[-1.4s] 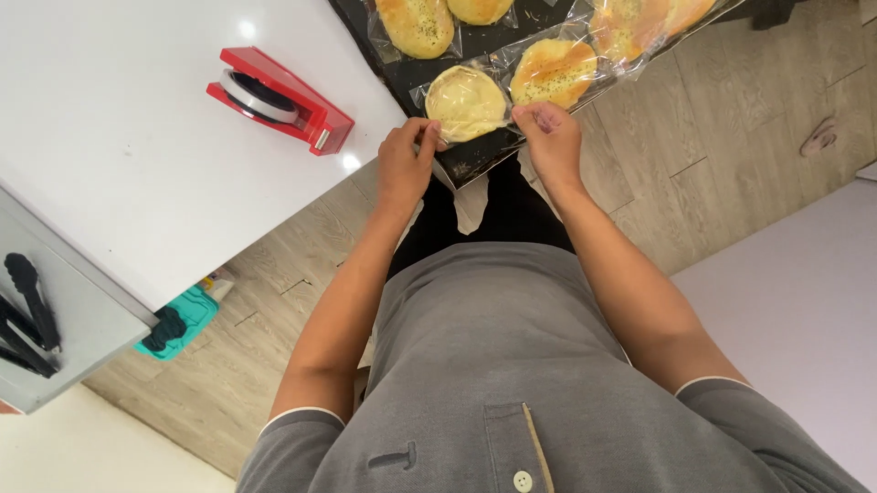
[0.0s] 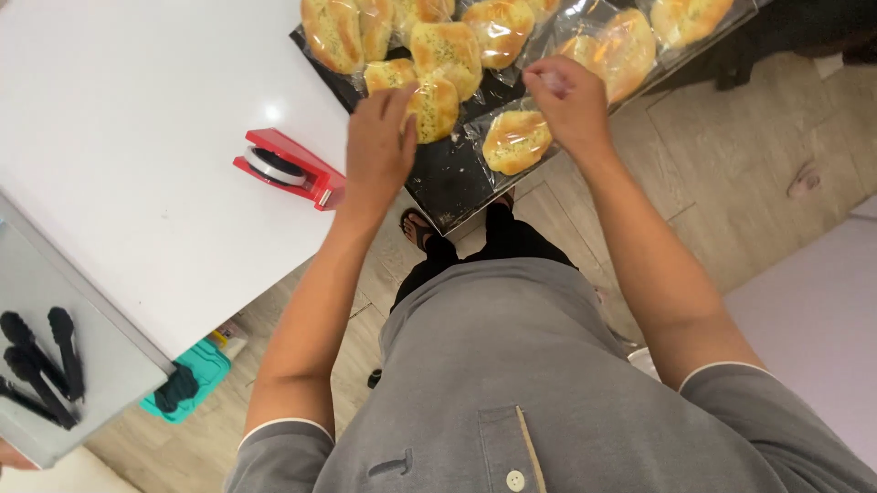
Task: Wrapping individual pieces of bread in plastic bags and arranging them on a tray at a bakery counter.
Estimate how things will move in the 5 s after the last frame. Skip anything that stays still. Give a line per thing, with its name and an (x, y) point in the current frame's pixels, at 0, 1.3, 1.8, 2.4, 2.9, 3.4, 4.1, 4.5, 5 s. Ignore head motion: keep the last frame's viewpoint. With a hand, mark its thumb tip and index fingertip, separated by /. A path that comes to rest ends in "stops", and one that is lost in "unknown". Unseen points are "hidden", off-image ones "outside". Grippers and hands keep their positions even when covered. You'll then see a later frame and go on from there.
bagged bun with a dark spot: hidden (537, 115) (520, 213) (464, 292) (453, 293) (496, 307) (461, 315) (447, 314) (464, 318)
left hand: (413, 122)/(414, 95) (534, 142)/(513, 113) (482, 184)/(477, 166) (437, 288)/(426, 269) (397, 275)/(386, 267) (436, 287)/(428, 277) (411, 315)/(419, 297) (387, 329)/(382, 309) (414, 350)/(408, 315)
right hand: (525, 83)/(522, 77) (535, 199)/(542, 122) (549, 203)/(530, 198) (522, 269)/(511, 239) (478, 329)/(476, 282) (525, 356)/(524, 337) (649, 377)/(695, 311) (483, 343)/(464, 303) (496, 338)/(478, 305)

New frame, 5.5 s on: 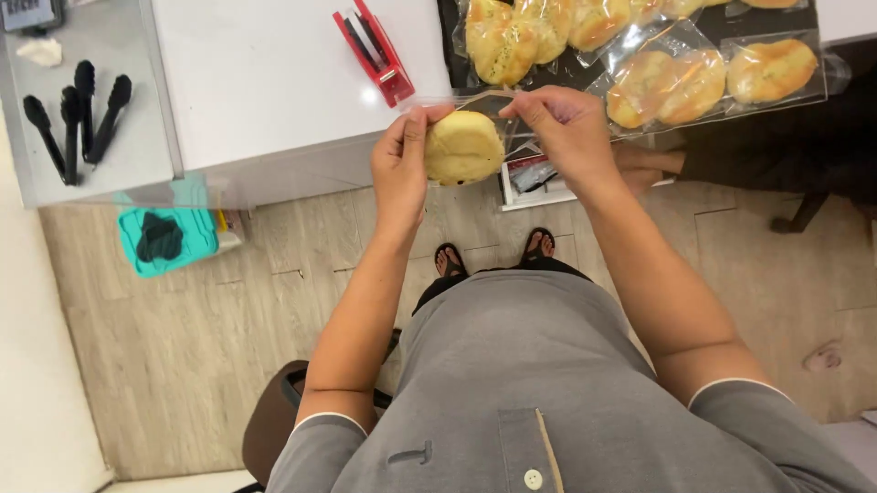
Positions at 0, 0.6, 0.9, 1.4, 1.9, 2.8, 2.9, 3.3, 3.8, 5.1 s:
bagged bun with a dark spot: (463, 148) (481, 176) (495, 176) (543, 214) (578, 272) (474, 330) (447, 310) (452, 267) (435, 278) (537, 152)
left hand: (417, 110)/(446, 114) (462, 146)/(471, 139) (465, 138)/(482, 137) (540, 169)/(547, 156) (593, 241)/(606, 218) (470, 311)/(485, 300) (433, 293)/(447, 279) (425, 277)/(435, 255) (416, 285)/(394, 224) (524, 157)/(509, 152)
right hand: (517, 95)/(503, 110) (509, 146)/(519, 155) (548, 146)/(539, 154) (644, 211)/(642, 191) (623, 231)/(620, 223) (611, 272)/(611, 281) (630, 285)/(626, 294) (420, 315)/(451, 267) (446, 295)/(439, 279) (582, 150)/(593, 152)

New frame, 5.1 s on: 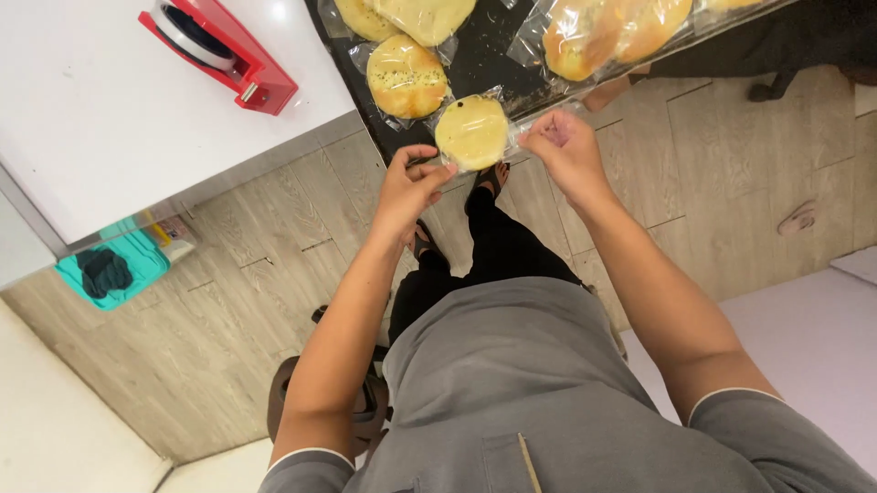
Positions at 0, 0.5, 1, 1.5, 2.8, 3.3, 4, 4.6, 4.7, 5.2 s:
bagged bun with a dark spot: (471, 133) (487, 111) outside outside stops
large bagged oval bun: (428, 12) (428, 12) (421, 6) (410, 136) (357, 271) (336, 263) (316, 307) (323, 295) (326, 303) (320, 307)
left hand: (454, 163)/(437, 151) (436, 117)/(409, 96) (391, 12)/(390, 13) (308, 161)/(318, 159) (188, 329)/(218, 318) (250, 382)/(260, 258) (300, 340)/(283, 304) (294, 330)/(284, 287) (265, 328)/(273, 285) (194, 323)/(207, 288)
right hand: (522, 134)/(535, 137) (532, 101)/(514, 95) outside (466, 100)/(461, 110) (385, 289)/(391, 278) (342, 304)/(348, 272) (308, 343)/(318, 310) (311, 303)/(324, 285) (329, 293)/(336, 277) (352, 300)/(357, 263)

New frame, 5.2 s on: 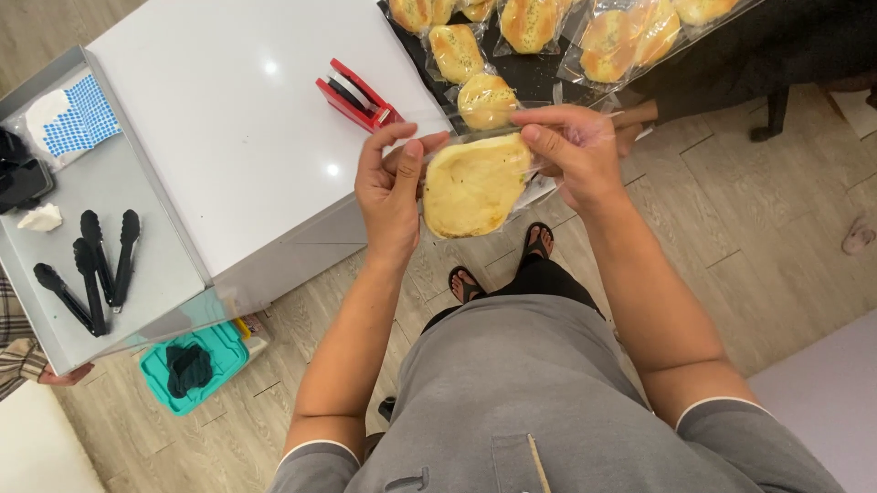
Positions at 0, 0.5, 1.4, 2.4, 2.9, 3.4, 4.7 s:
large bagged oval bun: (474, 185) (472, 185) (481, 197) outside stops
round bagged herb bun: (486, 101) (486, 101) (486, 101) (493, 88) (512, 90) (511, 89) (446, 212)
left hand: (414, 141)/(418, 126) (411, 136)/(424, 135) (423, 148)/(433, 161) (465, 87)/(450, 78) (493, 104)/(490, 100) (519, 134)/(507, 96) (419, 216)/(405, 188)
right hand: (520, 126)/(515, 110) (528, 122)/(517, 113) (522, 155)/(519, 151) (555, 4)/outside (535, 100)/(530, 113) (510, 118)/(520, 132) (470, 222)/(479, 224)

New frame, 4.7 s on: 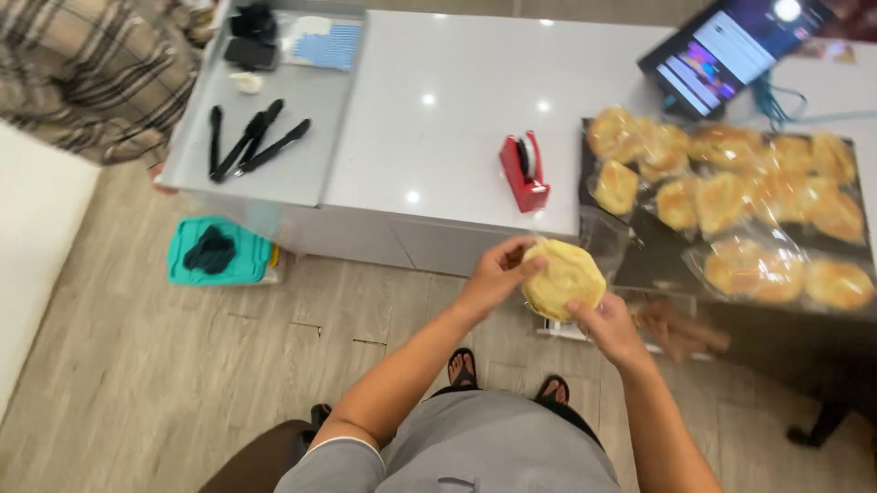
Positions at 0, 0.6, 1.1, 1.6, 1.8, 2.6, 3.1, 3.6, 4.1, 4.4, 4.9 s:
round bagged herb bun: (562, 279) (615, 326) (640, 346) (599, 394) (578, 447) (510, 474) (585, 465) (696, 430) (666, 375) (689, 296) (623, 199)
left hand: (549, 266)/(542, 242) (622, 304)/(614, 286) (663, 329)/(643, 312) (615, 382)/(604, 363) (580, 432)/(581, 411) (455, 451)/(469, 460) (537, 428)/(541, 438) (736, 425)/(706, 388) (679, 337)/(676, 334) (593, 272)/(592, 273) (612, 249)/(613, 249)
right hand: (569, 301)/(571, 307) (627, 332)/(624, 301) (643, 333)/(644, 312) (619, 369)/(613, 361) (603, 403)/(589, 396) (556, 461)/(545, 457) (669, 456)/(649, 459) (817, 425)/(791, 390) (739, 362)/(728, 364) (733, 282)/(727, 283) (641, 278)/(635, 270)

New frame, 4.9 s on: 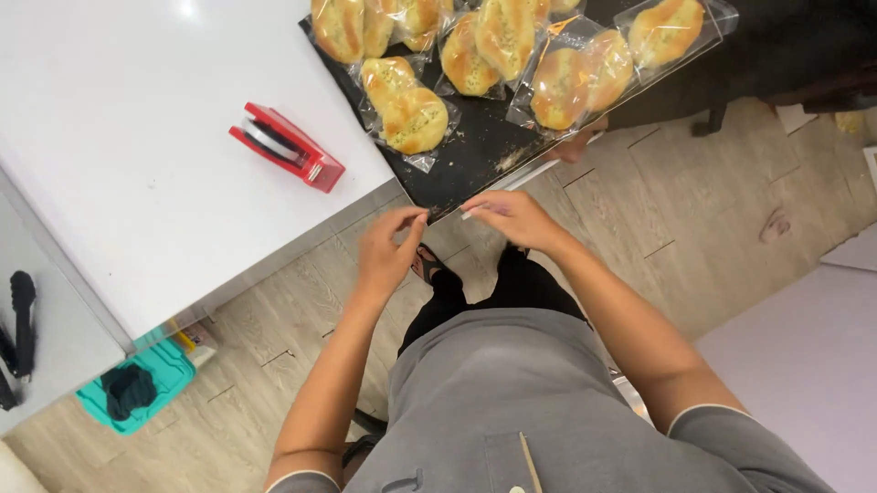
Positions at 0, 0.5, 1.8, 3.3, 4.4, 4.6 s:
large bagged oval bun: (507, 32) (507, 27) (452, 155) stops
bagged oval herb bun: (560, 88) (560, 88) (560, 88) (560, 88) (547, 98) (520, 111)
empty clear plastic bags: (580, 71) (580, 71) outside (667, 51) outside outside
left hand: (422, 212)/(424, 207) (488, 56)/(473, 11) (503, 93)/(477, 24) (449, 73)/(466, 25) (548, 96)/(518, 84) (519, 117)/(502, 111)
right hand: (471, 210)/(463, 202) (656, 83)/(650, 78) outside (699, 23)/(698, 37) outside outside

